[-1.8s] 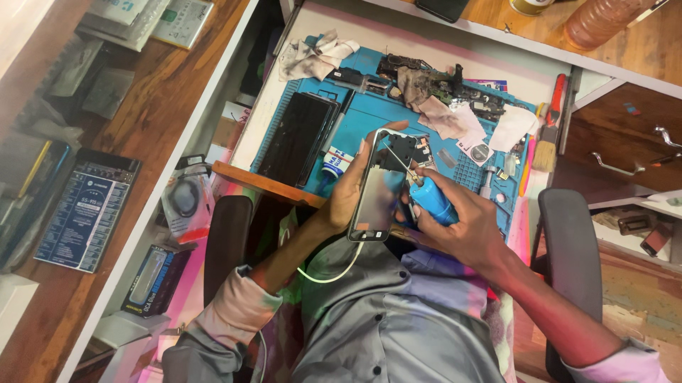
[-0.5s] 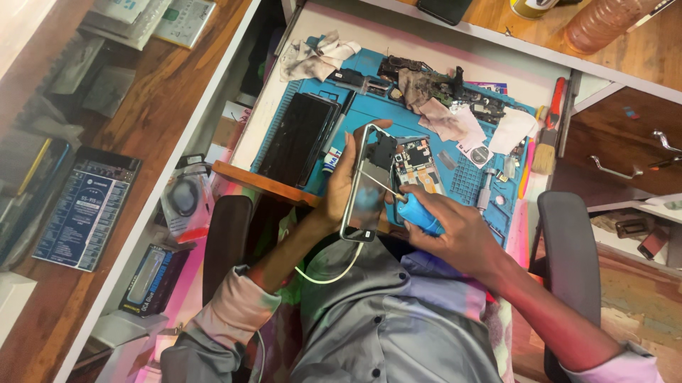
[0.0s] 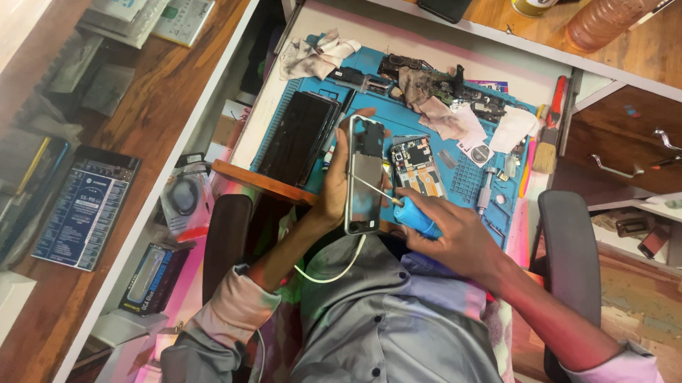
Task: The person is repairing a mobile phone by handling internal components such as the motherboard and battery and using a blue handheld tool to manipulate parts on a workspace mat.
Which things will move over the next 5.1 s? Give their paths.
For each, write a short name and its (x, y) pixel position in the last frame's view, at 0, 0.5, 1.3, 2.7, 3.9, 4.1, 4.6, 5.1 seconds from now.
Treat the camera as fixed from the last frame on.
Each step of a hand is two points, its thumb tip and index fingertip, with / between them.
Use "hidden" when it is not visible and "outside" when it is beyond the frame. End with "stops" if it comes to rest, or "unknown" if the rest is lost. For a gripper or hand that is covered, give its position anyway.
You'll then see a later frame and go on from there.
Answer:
phone frame with silver plate and black top: (364, 174) (341, 154) (344, 163) (309, 144) (323, 137) (321, 136) stops
blue handheld rotary tool with metal tip: (417, 218) (409, 232) (398, 247) (399, 253) (394, 265) stops
left hand: (330, 131)/(371, 111) (297, 139)/(323, 105) (301, 147)/(324, 119) (260, 115)/(280, 77) (271, 128)/(311, 90) (271, 128)/(331, 100) (276, 127)/(325, 102) (276, 128)/(321, 99)
right hand: (405, 233)/(400, 188) (397, 249)/(392, 213) (389, 263)/(376, 230) (388, 265)/(375, 236) (381, 267)/(367, 244) stops

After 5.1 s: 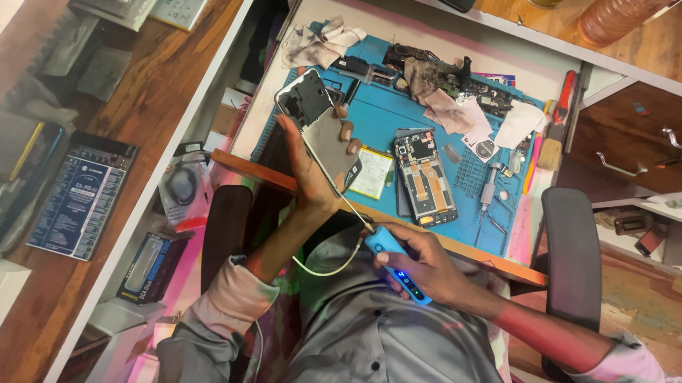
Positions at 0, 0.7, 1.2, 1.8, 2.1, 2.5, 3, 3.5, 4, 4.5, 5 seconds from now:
phone frame with silver plate and black top: (319, 131) (317, 129) (324, 135) (335, 138) (327, 136) (347, 147) (352, 150) (355, 154) (362, 157) (355, 156) (353, 153)
blue handheld rotary tool with metal tip: (393, 259) (393, 259) (395, 257) (398, 254) (397, 255) (400, 251) (402, 248) (405, 246) (408, 241) (458, 192) (480, 132)
left hand: (276, 119)/(322, 91) (265, 122)/(310, 81) (273, 134)/(320, 84) (289, 128)/(329, 78) (283, 126)/(313, 79) (308, 136)/(329, 85) (318, 142)/(338, 93) (323, 143)/(344, 96) (334, 147)/(352, 101) (324, 128)/(344, 92) (332, 119)/(346, 88)
right hand: (380, 259)/(365, 236) (378, 262)/(365, 238) (380, 261)/(366, 238) (384, 256)/(370, 231) (382, 259)/(369, 232) (387, 254)/(374, 228) (390, 253)/(377, 226) (392, 251)/(378, 226) (395, 247)/(383, 213) (457, 190)/(448, 153) (464, 145)/(476, 101)

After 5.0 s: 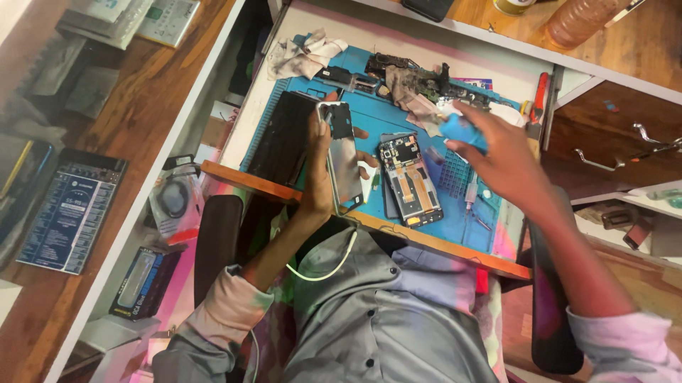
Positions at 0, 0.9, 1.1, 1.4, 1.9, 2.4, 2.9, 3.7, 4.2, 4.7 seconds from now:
phone frame with silver plate and black top: (342, 157) (349, 161) (349, 159) (348, 160) (336, 155) (328, 151) (327, 153) (319, 149) (321, 147) (281, 131)
blue handheld rotary tool with metal tip: (465, 133) (437, 129) (436, 128) (436, 124) (403, 158) (399, 161) (391, 174) (391, 169) (401, 178) (415, 163)
left hand: (319, 125)/(332, 95) (327, 128)/(343, 100) (324, 126)/(341, 97) (325, 123)/(336, 98) (348, 133)/(357, 122) (337, 130)/(345, 119) (327, 134)/(338, 122) (317, 130)/(324, 119) (320, 129)/(328, 119) (289, 117)/(293, 104)
right hand: (450, 146)/(459, 103) (428, 145)/(433, 107) (429, 145)/(432, 112) (429, 139)/(434, 104) (397, 172)/(399, 133) (393, 177)/(394, 141) (388, 182)/(383, 160) (385, 183)/(383, 148) (400, 169)/(381, 171) (414, 169)/(410, 146)

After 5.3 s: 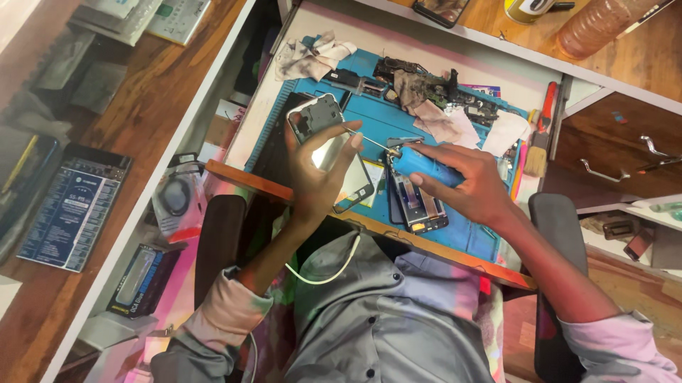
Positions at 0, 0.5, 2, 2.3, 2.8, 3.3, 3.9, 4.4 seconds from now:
phone frame with silver plate and black top: (331, 153) (331, 153) (335, 134) (334, 136) (342, 142) (346, 141) (339, 133) (323, 140)
blue handheld rotary tool with metal tip: (424, 168) (437, 160) (445, 161) (450, 162) (454, 168) (454, 175) (448, 172) (455, 155)
right hand: (416, 181)/(413, 145) (425, 176)/(427, 140) (438, 177)/(437, 141) (444, 175)/(443, 143) (454, 170)/(444, 154) (455, 161)/(441, 177) (451, 162)/(431, 162) (455, 160)/(443, 144)

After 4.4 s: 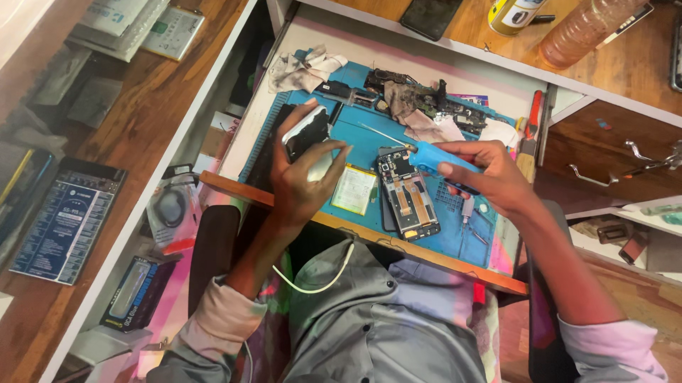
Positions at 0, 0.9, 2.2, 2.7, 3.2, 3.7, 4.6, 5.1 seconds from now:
phone frame with silver plate and black top: (313, 152) (318, 161) (340, 182) stops
blue handheld rotary tool with metal tip: (442, 164) (430, 163) (411, 177) (406, 182) (410, 173) (407, 175) stops
left hand: (344, 149)/(341, 141) (336, 144)/(295, 91) (357, 165)/(349, 123) (350, 170)/(346, 122) (350, 167)/(347, 122) (354, 169)/(353, 126) stops
right hand: (442, 169)/(431, 153) (415, 177)/(423, 144) (394, 189)/(409, 156) (398, 196)/(404, 162) (402, 185)/(409, 153) (398, 187)/(405, 153) stops

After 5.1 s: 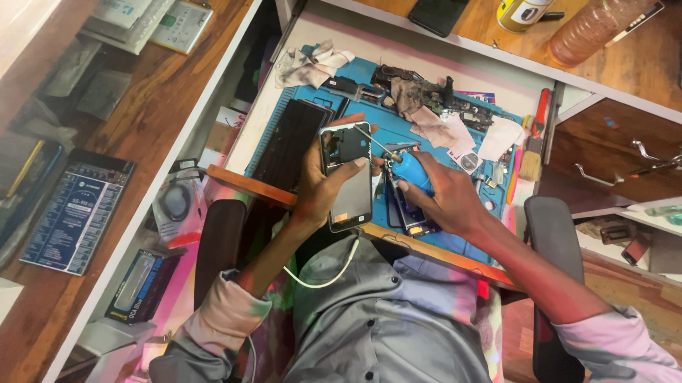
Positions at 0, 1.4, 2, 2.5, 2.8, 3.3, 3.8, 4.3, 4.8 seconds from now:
phone frame with silver plate and black top: (347, 177) (346, 177) (332, 166) (338, 168) (330, 159) (313, 148) stops
blue handheld rotary tool with metal tip: (412, 171) (413, 172) (407, 182) (411, 185) (407, 190) (407, 200) (405, 201) (407, 202) (415, 196)
left hand: (363, 163)/(360, 118) (359, 161)/(358, 117) (292, 118)/(342, 97) (294, 121)/(350, 97) (295, 116)/(336, 96) (271, 112)/(307, 83) (280, 114)/(319, 89) (284, 111)/(322, 94) (286, 107)/(330, 102)
right hand: (402, 185)/(411, 153) (403, 186)/(411, 156) (398, 199)/(402, 163) (402, 201)/(405, 166) (400, 206)/(399, 172) (412, 216)/(396, 184) (404, 218)/(390, 186) (411, 218)/(397, 186) (420, 210)/(409, 181)

